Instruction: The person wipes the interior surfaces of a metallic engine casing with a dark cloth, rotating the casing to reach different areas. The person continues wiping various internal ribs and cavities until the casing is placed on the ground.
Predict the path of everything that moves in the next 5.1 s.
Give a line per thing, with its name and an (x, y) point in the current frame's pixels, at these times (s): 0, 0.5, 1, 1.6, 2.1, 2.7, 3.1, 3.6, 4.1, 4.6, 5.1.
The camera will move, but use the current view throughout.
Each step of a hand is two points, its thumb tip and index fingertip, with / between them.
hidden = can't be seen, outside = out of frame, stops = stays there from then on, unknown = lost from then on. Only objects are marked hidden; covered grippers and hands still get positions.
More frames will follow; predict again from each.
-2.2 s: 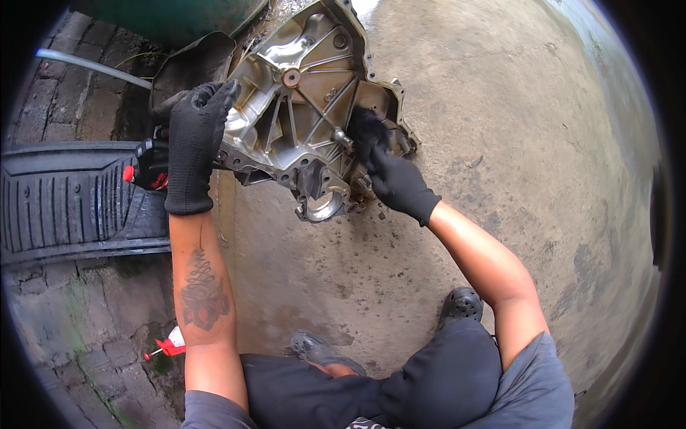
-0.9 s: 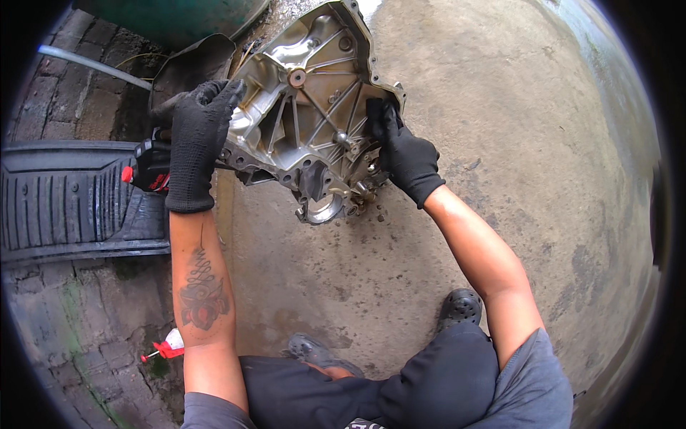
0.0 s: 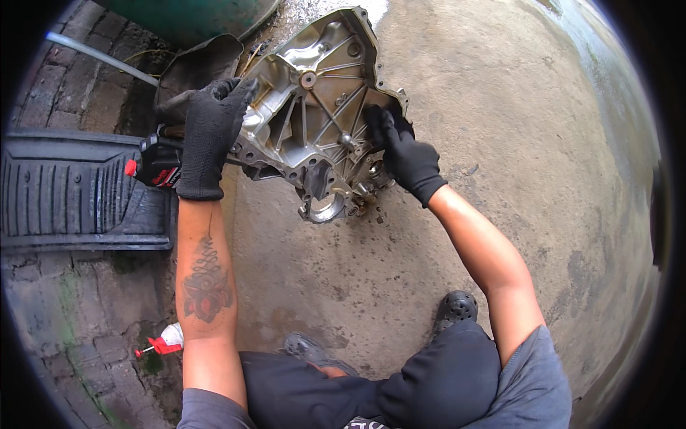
dark purple cloth: (381, 121) (393, 157) (381, 143) (349, 171) (367, 138) (401, 154) (372, 138) (390, 161) (376, 166) (371, 147) (377, 137)
right hand: (392, 154)/(387, 116) (391, 157)/(390, 150) (382, 162)/(381, 137) (372, 176)/(361, 160) (371, 165)/(369, 130) (404, 146)/(394, 130) (375, 156)/(373, 133) (385, 139)/(379, 140) (366, 141)/(375, 139) (369, 148)/(370, 136) (373, 145)/(375, 132)

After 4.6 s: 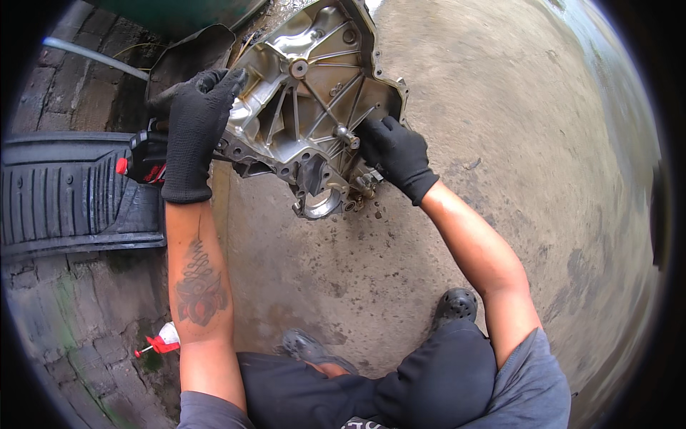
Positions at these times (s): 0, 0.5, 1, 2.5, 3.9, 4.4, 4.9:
dark purple cloth: (369, 139) (375, 129) (365, 152) (357, 111) (319, 121) (326, 121) (375, 136)
left hand: (242, 77)/(235, 75) (242, 74)/(234, 78) (239, 76)/(234, 81) (246, 75)/(239, 86) (254, 76)/(242, 86) (259, 71)/(248, 76) (248, 68)/(242, 70)
right hand: (367, 140)/(368, 128) (371, 137)/(373, 123) (362, 169)/(357, 153) (354, 113)/(359, 105) (327, 149)/(319, 135) (331, 164)/(318, 134) (372, 164)/(381, 127)

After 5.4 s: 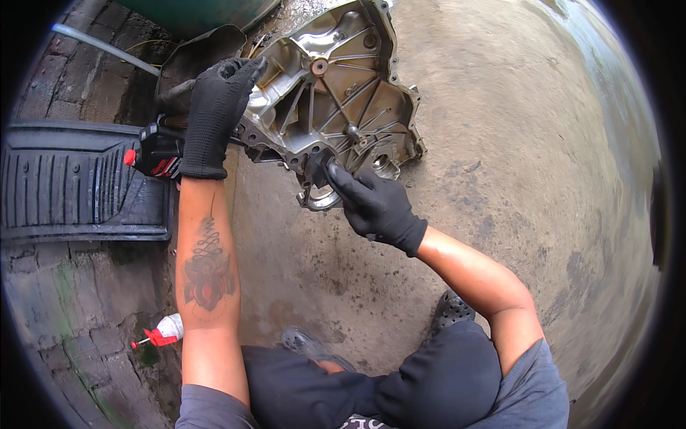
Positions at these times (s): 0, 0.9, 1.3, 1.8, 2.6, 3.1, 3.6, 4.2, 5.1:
ribbed metal engine casing: (328, 105) (330, 106) (333, 106) (331, 107) (323, 111) (320, 108) (318, 109) (317, 110) (306, 139)
dark purple cloth: (320, 168) (327, 206) (313, 226) (333, 185) (325, 198) (353, 168) (377, 181) (370, 170) (397, 144)
left hand: (264, 67)/(254, 64) (263, 63)/(254, 69) (267, 60)/(260, 67) (264, 65)/(259, 63) (261, 66)/(253, 71) (241, 85)/(250, 68) (233, 88)/(245, 74) (233, 87)/(245, 72) (217, 128)/(221, 124)
right hand: (353, 199)/(333, 167) (341, 224)/(326, 202) (339, 249)/(321, 234) (344, 215)/(327, 186) (346, 215)/(328, 195) (356, 199)/(354, 175) (399, 190)/(383, 171) (383, 187)/(375, 168) (386, 166)/(378, 148)

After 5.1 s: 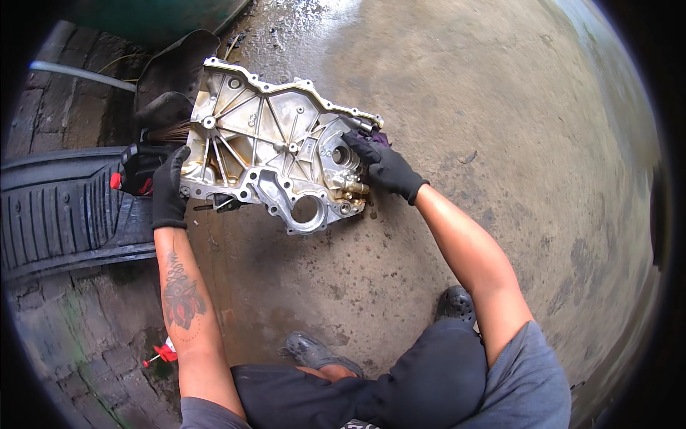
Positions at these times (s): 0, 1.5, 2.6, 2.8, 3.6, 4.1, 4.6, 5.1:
ribbed metal engine casing: (277, 148) (270, 131) (264, 133) (262, 135) (265, 135) (265, 136) (266, 133) (267, 130)
dark purple cloth: (375, 142) (341, 251) (385, 126) (352, 168) (358, 172) (342, 169) (339, 184) (340, 208)
left hand: (182, 152)/(187, 145) (179, 133)/(184, 122) (187, 122)/(186, 122) (190, 124)/(186, 120) (189, 123)/(182, 125) (190, 123)/(181, 127) (190, 116)/(181, 130) (188, 118)/(186, 128)
right hand: (365, 167)/(354, 147) (360, 227)/(359, 231) (388, 156)/(367, 128) (364, 174)/(360, 156) (368, 184)/(365, 180) (348, 179)/(350, 177) (348, 205)/(347, 197) (346, 209)/(332, 195)

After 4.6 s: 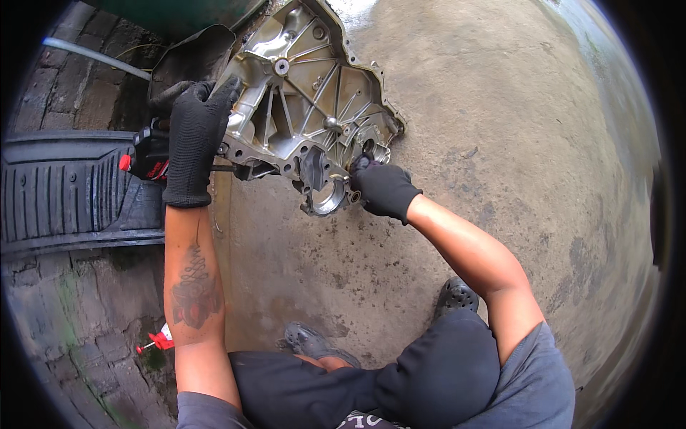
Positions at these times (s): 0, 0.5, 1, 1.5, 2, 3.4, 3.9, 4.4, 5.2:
ribbed metal engine casing: (304, 109) (304, 107) (305, 114) (295, 142) (295, 144) (313, 96) stops
dark purple cloth: (360, 168) (361, 190) (358, 188) (395, 134) (387, 144) (355, 162) (342, 161) (333, 150) (339, 159)
left hand: (236, 84)/(221, 98) (233, 86)/(225, 98) (214, 102)/(220, 93) (201, 150)/(207, 145) (203, 162)/(209, 146) (231, 81)/(221, 84) (238, 77)/(225, 82) (237, 73)/(226, 78) (242, 73)/(231, 80)
right hand: (368, 188)/(366, 182) (367, 191)/(353, 179) (362, 212)/(353, 195) (390, 167)/(387, 153) (403, 166)/(391, 156) (362, 200)/(345, 170) (355, 192)/(336, 164) (339, 184)/(332, 142) (351, 187)/(335, 155)

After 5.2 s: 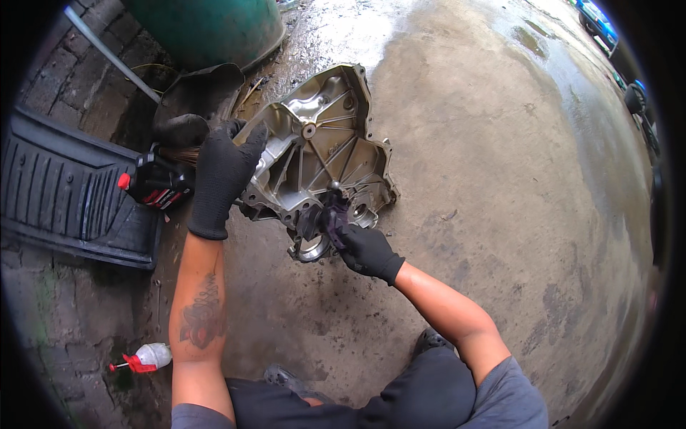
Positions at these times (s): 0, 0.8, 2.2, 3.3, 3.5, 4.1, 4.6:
dark purple cloth: (333, 218) (343, 212) (350, 211) (352, 191) (367, 186) (373, 194) (387, 192)
right hand: (342, 244)/(330, 214) (347, 219)/(348, 195) (344, 218)/(348, 193) (362, 218)/(349, 184) (375, 212)/(366, 181) (379, 213)/(373, 188) (393, 212)/(383, 190)

